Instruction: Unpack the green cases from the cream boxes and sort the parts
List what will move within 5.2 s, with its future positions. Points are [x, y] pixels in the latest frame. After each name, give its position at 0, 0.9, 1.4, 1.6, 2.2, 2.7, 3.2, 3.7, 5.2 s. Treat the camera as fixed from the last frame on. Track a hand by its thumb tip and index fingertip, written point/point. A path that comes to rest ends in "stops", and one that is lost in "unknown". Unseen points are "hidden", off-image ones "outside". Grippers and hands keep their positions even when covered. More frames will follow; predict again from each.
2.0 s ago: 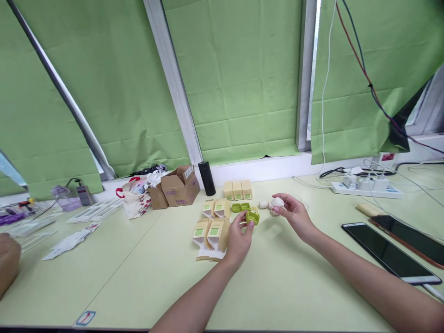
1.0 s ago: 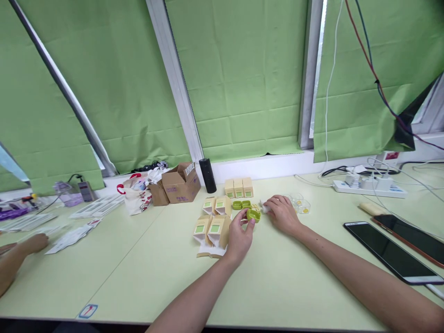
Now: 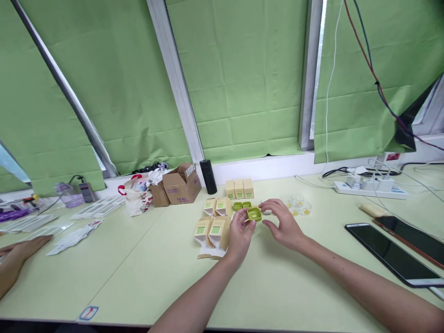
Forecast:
green case shell: [254, 214] [259, 216] [263, 217] [263, 217] [263, 218] [263, 220] [263, 221] [263, 222] [261, 219]
left hand: [257, 220]/[249, 210] [261, 220]/[257, 218] [257, 218]/[253, 217] [257, 219]/[254, 217] [257, 222]/[258, 215] [256, 222]/[258, 220] [255, 223]/[257, 226] [256, 224]/[257, 228] [260, 228]/[258, 213]
right hand: [267, 219]/[262, 213] [262, 226]/[259, 212] [263, 225]/[262, 212] [262, 224]/[262, 212] [262, 226]/[260, 212] [262, 227]/[259, 214] [261, 229]/[258, 215] [261, 230]/[257, 216] [269, 226]/[260, 211]

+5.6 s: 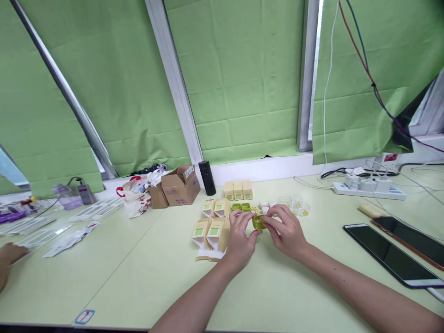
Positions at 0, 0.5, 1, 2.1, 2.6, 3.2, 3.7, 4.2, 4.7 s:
green case shell: [259, 222] [260, 225] [261, 224] [259, 223] [258, 222] [256, 221] [243, 211] stops
small yellow insert: hidden hidden hidden hidden hidden [257, 222] [257, 212] [252, 211] [253, 211]
left hand: [257, 230]/[258, 216] [258, 231]/[261, 218] [259, 231]/[261, 218] [256, 229]/[258, 216] [255, 229]/[257, 216] [253, 227]/[255, 214] [243, 218]/[236, 205] stops
right hand: [268, 223]/[258, 220] [268, 223]/[259, 225] [267, 222]/[263, 227] [266, 222]/[263, 227] [266, 223]/[263, 228] [266, 223]/[262, 228] [268, 214]/[263, 218] [258, 212]/[255, 216] [258, 212]/[256, 214]

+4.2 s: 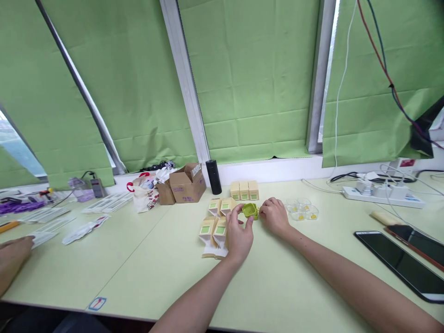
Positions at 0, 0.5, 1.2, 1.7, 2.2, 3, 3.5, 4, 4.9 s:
green case shell: [250, 210] [250, 210] [253, 210] [243, 196] [245, 211] stops
left hand: [249, 217]/[243, 207] [250, 216]/[244, 207] [247, 211]/[250, 215] [243, 203]/[243, 205] [246, 214]/[242, 220] [243, 219]/[242, 223] [244, 218]/[243, 222] [247, 205]/[245, 204] [252, 198]/[251, 189]
right hand: [265, 212]/[262, 216] [266, 212]/[263, 215] [269, 235]/[267, 237] stops

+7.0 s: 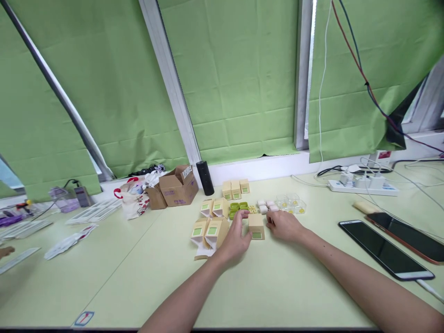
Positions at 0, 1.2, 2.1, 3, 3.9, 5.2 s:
cream box with green label: [256, 227] [256, 226] [255, 221] [251, 217] [251, 217] [258, 227]
right hand: [270, 225]/[271, 226] [268, 221]/[267, 226] [268, 214]/[266, 218] [261, 225]/[261, 218] [263, 224]/[260, 220] [276, 211]/[266, 207]

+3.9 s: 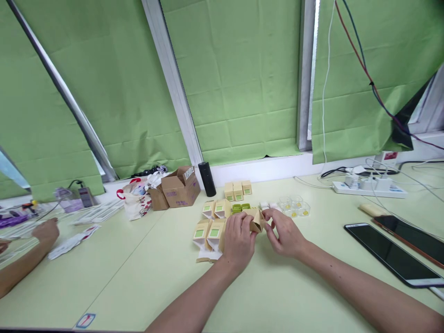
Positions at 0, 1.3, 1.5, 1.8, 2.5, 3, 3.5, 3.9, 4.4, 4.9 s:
cream box with green label: [255, 219] [262, 230] [262, 229] [261, 229] [257, 226] [257, 226] [256, 226] [255, 223] [252, 219] [249, 215]
green case in clear packaging: hidden hidden hidden hidden [258, 226] [259, 225] [259, 224] [261, 221] [269, 215] [273, 213]
left hand: [252, 229]/[254, 219] [259, 235]/[254, 222] [260, 234]/[256, 221] [259, 235]/[254, 214] [260, 238]/[252, 217] [259, 238]/[252, 215] [256, 238]/[257, 215] [254, 235]/[255, 213] [250, 230]/[248, 208] unknown
right hand: [266, 226]/[264, 222] [279, 213]/[269, 209] [279, 215]/[268, 210] [273, 218]/[264, 216] [269, 232]/[269, 230] [270, 229]/[262, 226] [263, 226]/[264, 230] [264, 222]/[267, 227] [271, 206]/[275, 212] [274, 204]/[278, 209]

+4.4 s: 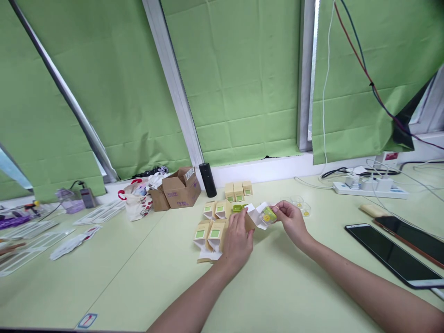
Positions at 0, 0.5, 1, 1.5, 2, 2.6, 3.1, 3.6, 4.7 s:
cream box with green label: [253, 219] [249, 215] [246, 211] [246, 212] [254, 217] [256, 214] stops
green case in clear packaging: [269, 216] [274, 214] [270, 227] stops
right hand: [272, 206]/[275, 213] [274, 204]/[278, 209] [270, 219]/[272, 224] [266, 217]/[265, 218] [261, 217]/[258, 215] [263, 213]/[261, 211] [261, 215]/[260, 211] [260, 216]/[260, 214] [265, 212]/[263, 213]

